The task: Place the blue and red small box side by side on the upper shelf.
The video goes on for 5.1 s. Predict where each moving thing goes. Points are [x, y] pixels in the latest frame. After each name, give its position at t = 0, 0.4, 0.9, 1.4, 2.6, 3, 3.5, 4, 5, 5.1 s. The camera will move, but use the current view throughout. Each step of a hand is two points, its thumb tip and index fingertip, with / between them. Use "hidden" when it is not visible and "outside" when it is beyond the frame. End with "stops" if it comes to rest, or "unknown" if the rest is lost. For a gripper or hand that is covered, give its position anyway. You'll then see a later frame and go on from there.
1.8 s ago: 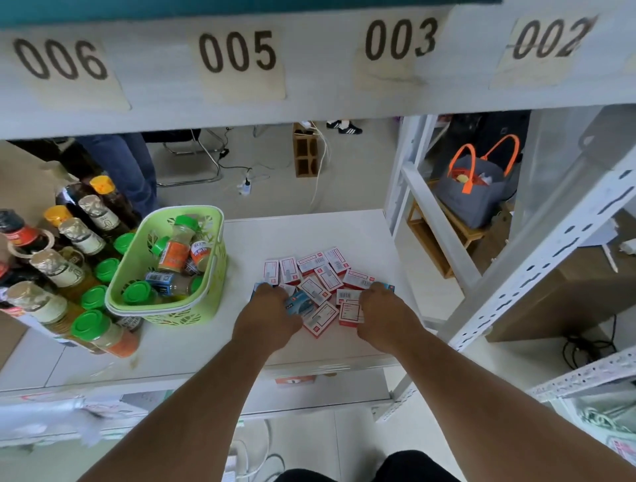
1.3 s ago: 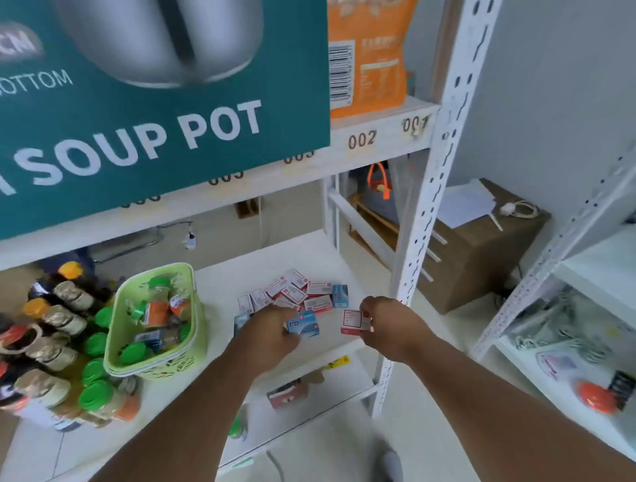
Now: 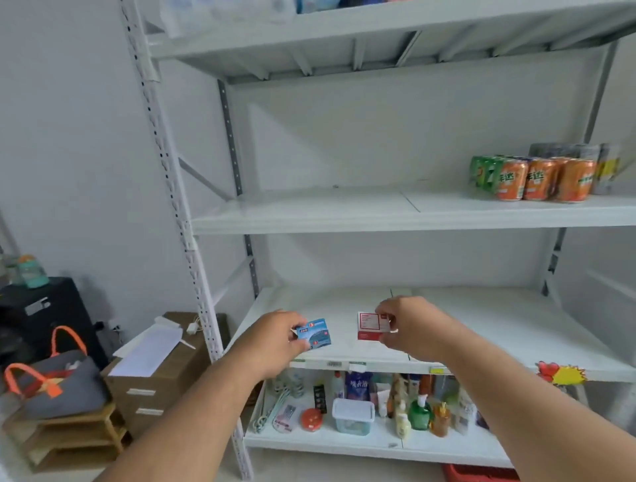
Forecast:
small blue box: [313, 334] [365, 241] [362, 192] [359, 184] [367, 189] [368, 191] [367, 192] [367, 192] hidden hidden
small red box with white top: [373, 326] [418, 240] [400, 194] [385, 185] [382, 193] [382, 194] [379, 191] [379, 191] hidden hidden
left hand: [310, 341]/[310, 325] [357, 247]/[357, 237] [356, 196]/[358, 192] [355, 188]/[357, 187] [362, 191]/[364, 190] [364, 193]/[365, 192] [359, 191]/[353, 179] [296, 196]/[286, 186] [249, 304]/[217, 305] [236, 338]/[199, 344]
right hand: [383, 334]/[378, 326] [427, 249]/[423, 245] [408, 199]/[406, 197] [391, 189]/[391, 187] [386, 195]/[384, 187] [386, 196]/[385, 189] [373, 186]/[376, 179] [304, 190]/[306, 179] [267, 285]/[249, 279] [256, 313]/[244, 309]

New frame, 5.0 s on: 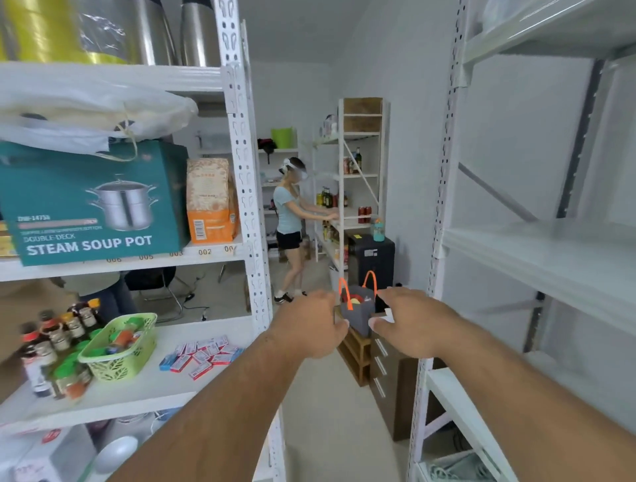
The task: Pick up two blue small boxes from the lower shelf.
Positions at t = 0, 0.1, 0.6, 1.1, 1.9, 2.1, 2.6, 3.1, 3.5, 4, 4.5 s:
small blue box: [168, 362] [168, 362] [168, 362] [168, 362] [168, 362] [168, 362] [168, 362] [168, 359] [166, 357] [173, 347] [174, 369]
small blue box: [237, 354] [237, 354] [237, 354] [237, 354] [237, 354] [237, 354] [237, 354] [237, 353] [238, 351] [219, 354] [210, 379]
left hand: [345, 320]/[334, 304] [311, 335]/[301, 319] [131, 408]/[130, 373] [51, 450]/[56, 421] [139, 380]/[133, 365] [142, 371]/[139, 356] [156, 361]/[150, 352] [172, 360]/[159, 364] [163, 359]/[158, 362] [166, 348]/[171, 341] [159, 370]/[175, 353]
right hand: [370, 317]/[377, 303] [337, 331]/[349, 323] [170, 390]/[197, 360] [115, 420]/[139, 402] [188, 371]/[203, 363] [191, 363]/[206, 358] [205, 356]/[221, 357] [219, 351]/[236, 351] [227, 351]/[236, 352] [211, 359]/[217, 357] [192, 386]/[203, 380]

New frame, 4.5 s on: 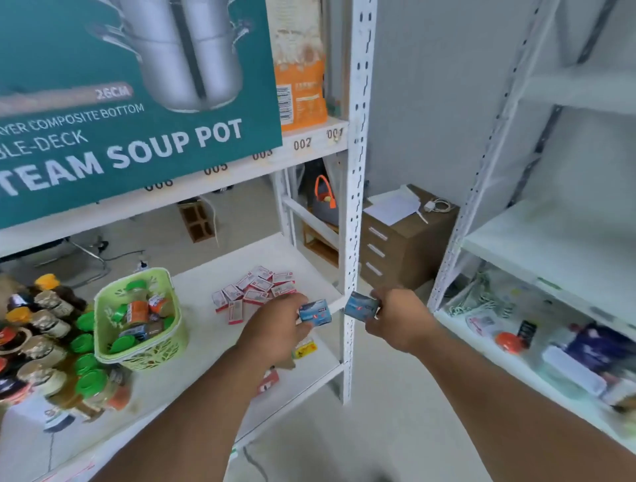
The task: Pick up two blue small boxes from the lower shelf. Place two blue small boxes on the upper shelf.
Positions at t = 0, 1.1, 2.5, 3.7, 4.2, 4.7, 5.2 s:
small blue box: [315, 313] outside outside outside outside outside outside
small blue box: [362, 307] outside outside outside outside outside outside
left hand: [311, 321]/[309, 295] outside outside outside outside outside outside
right hand: [368, 321]/[371, 310] outside outside outside outside outside outside

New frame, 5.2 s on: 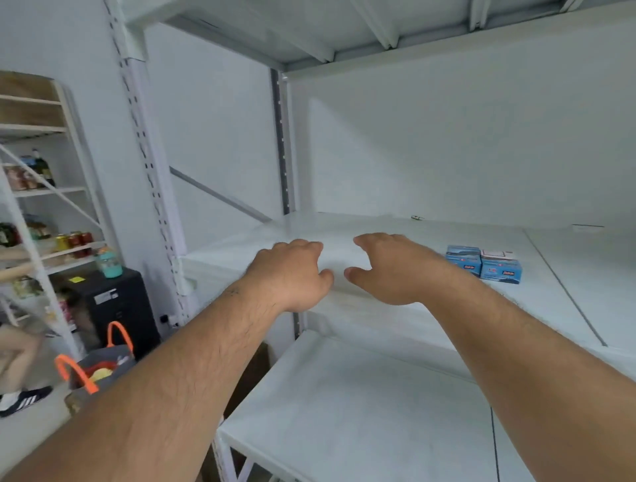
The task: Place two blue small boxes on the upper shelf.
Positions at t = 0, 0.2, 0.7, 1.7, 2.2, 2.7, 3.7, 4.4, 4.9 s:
left hand: [330, 267]/[318, 246] [295, 294]/[277, 266] outside unknown
right hand: [347, 265]/[359, 245] [315, 290]/[322, 261] outside/[103, 460] unknown

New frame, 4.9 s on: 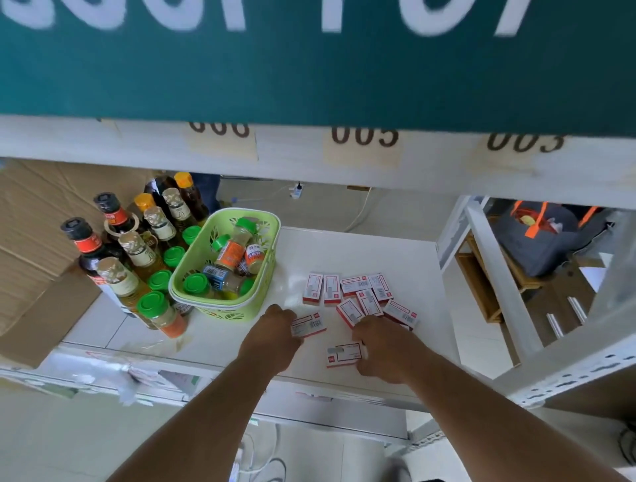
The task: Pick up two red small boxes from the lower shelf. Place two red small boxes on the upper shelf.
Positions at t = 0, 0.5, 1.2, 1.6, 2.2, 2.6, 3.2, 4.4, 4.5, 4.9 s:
flat red and white box: [308, 325] [343, 346] outside hidden hidden hidden hidden hidden hidden hidden
flat red and white box: [346, 354] [396, 385] outside hidden hidden hidden hidden hidden hidden hidden
left hand: [303, 333]/[296, 312] [328, 361]/[341, 331] outside unknown
right hand: [356, 363]/[353, 339] [411, 413]/[420, 402] unknown

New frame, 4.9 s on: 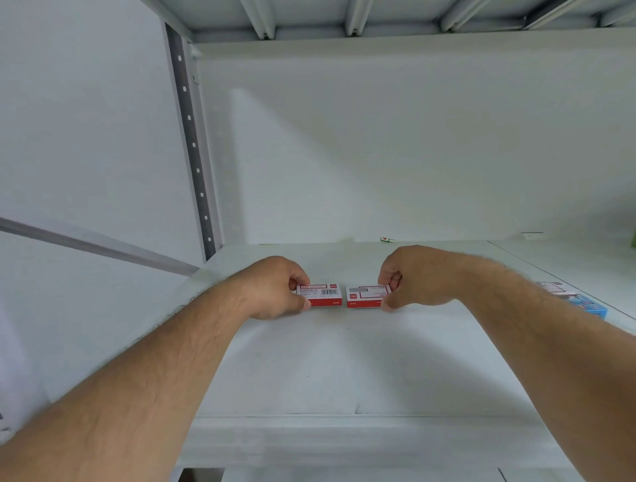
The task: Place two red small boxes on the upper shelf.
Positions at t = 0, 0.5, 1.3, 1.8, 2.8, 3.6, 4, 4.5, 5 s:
flat red and white box: [369, 296] [370, 295] [368, 296] [356, 292] [356, 292] hidden hidden hidden hidden
left hand: [309, 303]/[311, 286] [320, 302]/[321, 286] [323, 301]/[312, 264] [315, 310]/[294, 259] unknown
right hand: [382, 304]/[383, 290] [383, 303]/[386, 292] [378, 300]/[383, 270] [336, 315]/[349, 284] unknown

